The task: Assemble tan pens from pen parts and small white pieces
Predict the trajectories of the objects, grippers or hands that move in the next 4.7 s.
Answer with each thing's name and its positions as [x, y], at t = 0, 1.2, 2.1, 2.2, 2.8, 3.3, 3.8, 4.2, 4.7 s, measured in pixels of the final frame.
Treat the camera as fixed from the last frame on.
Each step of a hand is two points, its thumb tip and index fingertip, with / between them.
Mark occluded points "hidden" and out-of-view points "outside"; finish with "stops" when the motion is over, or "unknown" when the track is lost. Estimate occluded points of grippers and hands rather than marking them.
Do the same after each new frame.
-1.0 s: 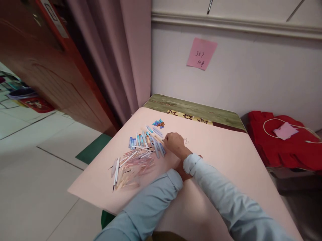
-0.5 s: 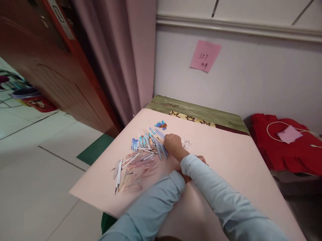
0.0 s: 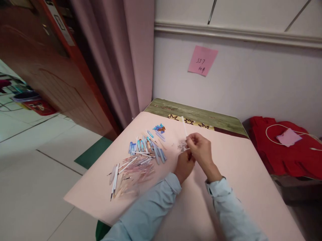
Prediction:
white pen refill: [185, 129] [185, 143] [191, 143] [191, 142] [197, 139] [191, 138] [190, 139] [200, 139] [203, 143]
tan pen barrel: hidden hidden hidden hidden [183, 138] [178, 133] stops
right hand: [187, 140]/[186, 141] [188, 150]/[187, 149] [195, 149]/[191, 153] [194, 149]/[191, 153] [197, 145]/[194, 147] [194, 145]/[193, 145] [197, 143]/[195, 147] [208, 141]/[208, 143] [212, 139]/[209, 141]

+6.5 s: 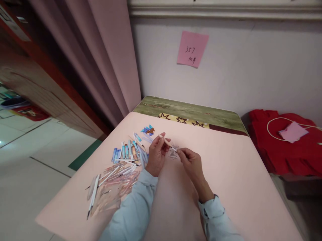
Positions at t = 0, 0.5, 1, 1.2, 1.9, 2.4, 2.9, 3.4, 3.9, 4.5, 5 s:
white pen refill: [174, 149] [195, 141] [193, 146] [192, 145] [189, 146] [187, 146] [182, 145] hidden hidden hidden hidden
tan pen barrel: [165, 141] [165, 140] [167, 141] [167, 141] [169, 141] [170, 142] [174, 145] [183, 148] [172, 140] [176, 145] [174, 146]
left hand: [164, 138]/[164, 134] [167, 141]/[164, 139] [170, 142]/[167, 139] [170, 143]/[168, 140] [171, 142]/[169, 141] [172, 142]/[170, 141] [177, 146]/[174, 144] [186, 153]/[181, 150] [175, 144]/[175, 142] [177, 145]/[171, 135] [174, 144]/[167, 137]
right hand: [179, 151]/[176, 153] [197, 144]/[197, 142] [194, 145]/[195, 146] [194, 146]/[194, 147] [190, 146]/[190, 145] [189, 146]/[188, 146] [190, 144]/[184, 143] [191, 144]/[189, 145] [186, 146]/[183, 148] [180, 150]/[179, 152] [179, 151]/[179, 151]

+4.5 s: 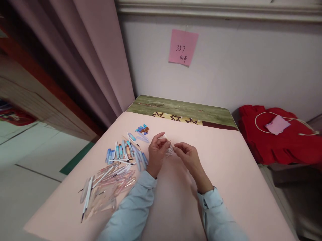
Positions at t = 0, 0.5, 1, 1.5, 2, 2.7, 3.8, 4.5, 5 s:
tan pen barrel: [170, 142] [168, 143] [163, 147] [189, 144] [191, 146] [191, 149] [191, 144] [190, 143] [189, 142]
left hand: [170, 142]/[164, 133] [167, 142]/[161, 135] [171, 145]/[163, 137] [167, 143]/[167, 141] [172, 145]/[172, 144] [129, 154]/[126, 153] [161, 141]/[158, 140] [157, 138]/[153, 133] [155, 138]/[154, 137]
right hand: [174, 147]/[173, 149] [173, 148]/[173, 148] [174, 148]/[175, 148] [195, 146]/[194, 145] [195, 146]/[195, 144] [197, 146]/[197, 146] [192, 145]/[193, 144] [193, 145]/[192, 144] [183, 144]/[181, 144]

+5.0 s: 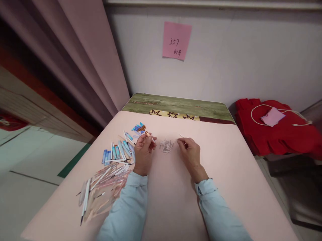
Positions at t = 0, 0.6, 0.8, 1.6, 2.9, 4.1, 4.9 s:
tan pen top with brown end: [150, 137] [165, 141] [167, 142] [166, 140] [163, 142] [166, 143] [164, 141]
left hand: [152, 137]/[151, 135] [166, 142]/[164, 141] [165, 142]/[164, 140] [162, 140]/[161, 137] [166, 143]/[164, 145] [168, 145]/[167, 146] [161, 140]/[165, 141]
right hand: [181, 141]/[179, 141] [168, 146]/[169, 146] [170, 145]/[172, 143] [173, 143]/[173, 141] [168, 148]/[169, 148] stops

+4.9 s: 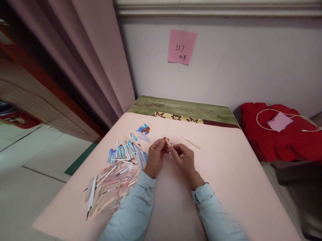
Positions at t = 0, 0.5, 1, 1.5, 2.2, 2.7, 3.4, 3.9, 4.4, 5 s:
tan pen top with brown end: [168, 142] [158, 140] [156, 140] [160, 141] [162, 141] [164, 138] [160, 140] [172, 156] [179, 158] [176, 156]
left hand: [165, 141]/[169, 141] [157, 138]/[158, 139] [159, 139]/[158, 142] [161, 140]/[162, 144] [162, 140]/[165, 141] [166, 138]/[169, 139] [163, 139]/[162, 140] [174, 159]/[174, 157] [163, 162]/[163, 162] [176, 155]/[175, 153]
right hand: [171, 149]/[171, 150] [180, 146]/[179, 145] [179, 148]/[177, 146] [174, 148]/[172, 140] [175, 148]/[170, 141] [178, 145]/[175, 137] [180, 143]/[179, 137] [174, 156]/[174, 152] [180, 161]/[182, 155] [177, 162]/[174, 156]

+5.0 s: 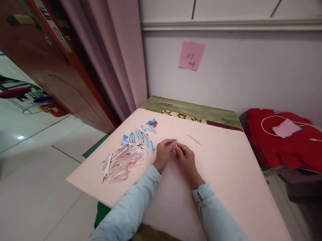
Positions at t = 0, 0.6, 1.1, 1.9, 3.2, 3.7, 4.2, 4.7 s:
tan pen top with brown end: [176, 143] [158, 134] [157, 129] [161, 130] [165, 131] [166, 132] [160, 130] [150, 127]
left hand: [176, 142]/[176, 142] [161, 132]/[161, 134] [155, 128]/[155, 128] [161, 130]/[161, 128] [165, 132]/[166, 130] [166, 132]/[167, 132] [159, 129]/[158, 128] [151, 125]/[152, 123]
right hand: [177, 148]/[174, 144] [179, 146]/[179, 148] [180, 133]/[178, 134] [171, 129]/[173, 129] [171, 134]/[170, 135] [167, 132]/[170, 134] [182, 129]/[185, 132] [177, 135]/[175, 133]

